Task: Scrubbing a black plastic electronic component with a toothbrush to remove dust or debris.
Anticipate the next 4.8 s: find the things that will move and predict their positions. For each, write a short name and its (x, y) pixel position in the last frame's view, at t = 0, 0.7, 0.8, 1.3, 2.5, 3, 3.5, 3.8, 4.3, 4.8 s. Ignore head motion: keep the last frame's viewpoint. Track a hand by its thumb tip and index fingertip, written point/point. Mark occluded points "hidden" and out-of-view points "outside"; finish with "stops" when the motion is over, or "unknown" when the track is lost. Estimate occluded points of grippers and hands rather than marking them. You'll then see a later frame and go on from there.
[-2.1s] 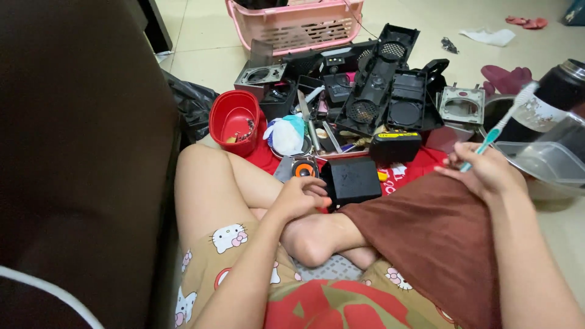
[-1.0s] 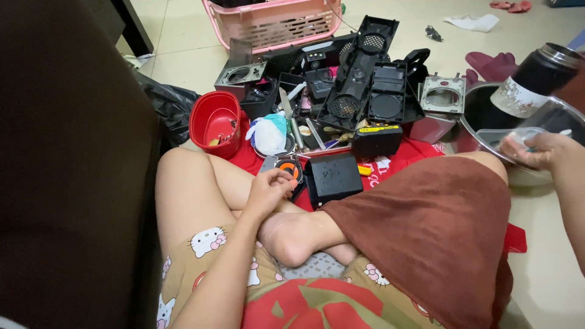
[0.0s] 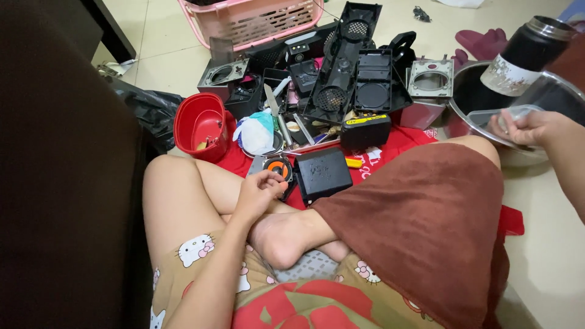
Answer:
teal and white toothbrush: (508, 127) (507, 117) (508, 108) (481, 101) (383, 123) (389, 118) (357, 114) (338, 134) (337, 145) (341, 142)
left hand: (283, 186)/(283, 181) (281, 183)/(283, 180) (280, 184)/(283, 181) (281, 183)/(282, 183) (304, 206)/(302, 194) (308, 160)/(308, 166) (301, 173)/(303, 173) (314, 183)/(316, 178) (320, 193)/(324, 186) (315, 193)/(321, 187)
right hand: (516, 124)/(508, 121) (515, 117)/(504, 111) (514, 104)/(506, 96) (484, 103)/(482, 89) (375, 134)/(364, 142) (380, 128)/(366, 137) (358, 124)/(354, 122) (348, 138)/(347, 141) (328, 140)/(353, 155) (332, 142)/(354, 149)

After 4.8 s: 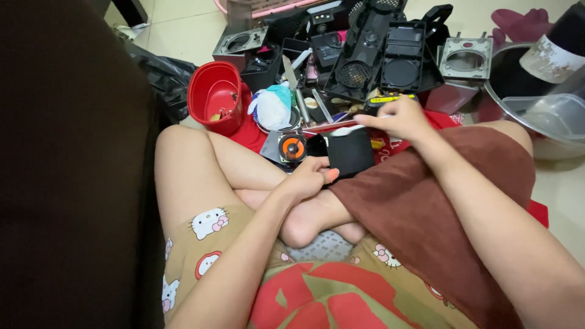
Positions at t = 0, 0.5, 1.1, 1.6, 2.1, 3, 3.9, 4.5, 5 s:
teal and white toothbrush: (368, 122) (364, 119) (370, 117) (353, 118) (358, 119) (375, 123) (376, 126) (370, 128) (368, 126)
left hand: (337, 173)/(344, 168) (338, 174)/(344, 169) (336, 174)/(342, 170) (333, 174)/(340, 169) (333, 174)/(339, 171) (326, 171)/(333, 169) (327, 174)/(336, 175) stops
right hand: (359, 121)/(382, 130) (357, 121)/(380, 126) (360, 117)/(384, 118) (344, 120)/(368, 117) (350, 119)/(374, 118) (366, 123)/(387, 127) (363, 126)/(387, 133) (358, 129)/(382, 134) (357, 128)/(379, 132)

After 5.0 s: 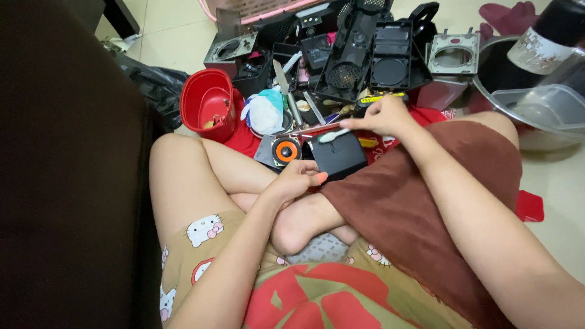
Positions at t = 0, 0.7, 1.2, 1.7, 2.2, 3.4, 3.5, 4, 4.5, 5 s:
teal and white toothbrush: (356, 126) (366, 132) (369, 129) (366, 133) (366, 132) (370, 127) (371, 127) (373, 134) (371, 138) (373, 143)
right hand: (346, 128)/(368, 131) (357, 133)/(380, 135) (358, 129)/(380, 134) (356, 133)/(376, 136) (356, 131)/(378, 137) (372, 128)/(372, 125) (371, 128)/(371, 124) (371, 144)/(372, 129) (372, 145)/(371, 132) (374, 151)/(370, 138)

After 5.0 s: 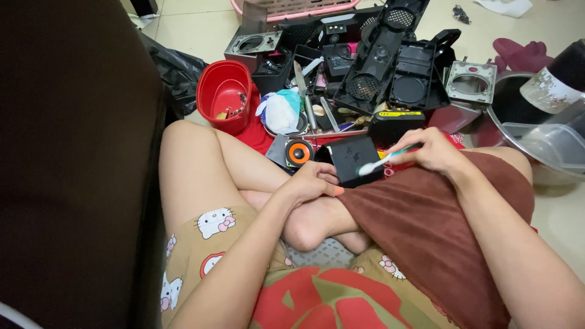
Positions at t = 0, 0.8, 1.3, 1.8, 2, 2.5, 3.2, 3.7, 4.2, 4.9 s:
teal and white toothbrush: (391, 157) (382, 159) (384, 159) (380, 160) (379, 161) (379, 153) (399, 147) (398, 151) (411, 141) (400, 145)
black plastic box casing: (352, 161) (359, 161) (360, 161) (360, 160) (361, 161) (363, 160) (361, 162) (358, 162) (356, 163) (389, 162)
left hand: (341, 193)/(344, 178) (335, 198)/(342, 179) (334, 199)/(343, 178) (334, 199)/(342, 178) (335, 199)/(343, 178) (336, 199)/(342, 178) (333, 200)/(340, 179) (332, 198)/(339, 178) (333, 198)/(338, 181) (387, 164)/(367, 154)
right hand: (391, 166)/(389, 152) (382, 166)/(382, 154) (385, 167)/(385, 154) (379, 168)/(381, 155) (379, 168)/(379, 157) (380, 159)/(382, 148) (401, 156)/(401, 143) (397, 158)/(397, 144) (408, 147)/(413, 137) (397, 153)/(402, 141)

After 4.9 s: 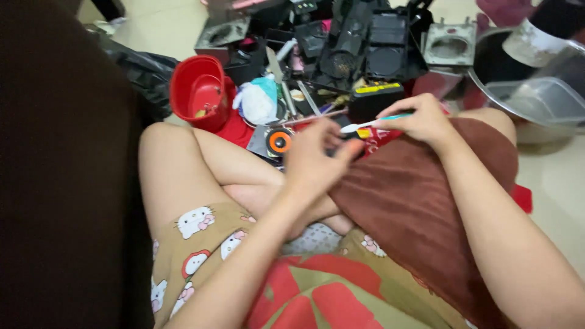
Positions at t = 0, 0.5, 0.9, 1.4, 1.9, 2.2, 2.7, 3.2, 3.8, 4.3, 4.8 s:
teal and white toothbrush: (378, 122) (385, 119) (377, 127) (379, 127) (380, 126) (380, 125) (376, 130) (371, 135) (371, 133) (370, 135) (368, 130)
black plastic box casing: (346, 146) (346, 146) (346, 146) (346, 146) (346, 146) (346, 146) (328, 141) (328, 140) (330, 139) stops
left hand: (359, 144)/(339, 136) (373, 195)/(364, 157) (367, 184)/(364, 162) (364, 179)/(361, 175) (365, 187)/(347, 186) (366, 185)/(345, 186) (337, 154)/(344, 157) (331, 159)/(339, 156) (330, 163)/(343, 156) (339, 160)/(343, 158) (336, 160)/(333, 159)
right hand: (376, 129)/(381, 116) (379, 120)/(389, 120) (372, 129)/(383, 127) (374, 131)/(385, 125) (375, 128)/(385, 125) (375, 127)/(386, 124) (371, 134)/(381, 129) (364, 140)/(372, 135) (363, 140)/(373, 133) (362, 143)/(371, 133) (362, 136)/(372, 127)

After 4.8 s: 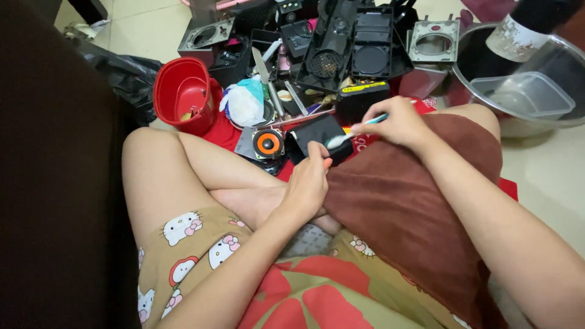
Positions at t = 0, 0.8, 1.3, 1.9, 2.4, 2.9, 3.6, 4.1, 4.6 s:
teal and white toothbrush: (360, 129) (376, 106) (382, 97) (377, 102) (377, 120) (369, 128) (376, 118) (368, 135) (372, 127)
left hand: (329, 160)/(326, 158) (303, 150)/(305, 151) (308, 159)/(314, 163) (307, 162)/(315, 164) (307, 162)/(314, 162) (308, 162)/(315, 163) (309, 162)/(315, 163) (311, 166)/(314, 162) (316, 167)/(319, 167)
right hand: (355, 135)/(363, 126) (369, 108)/(383, 106) (376, 94)/(388, 103) (373, 100)/(384, 106) (372, 122)/(384, 119) (363, 132)/(373, 128) (372, 119)/(384, 118) (362, 139)/(369, 132) (367, 129)/(378, 125)

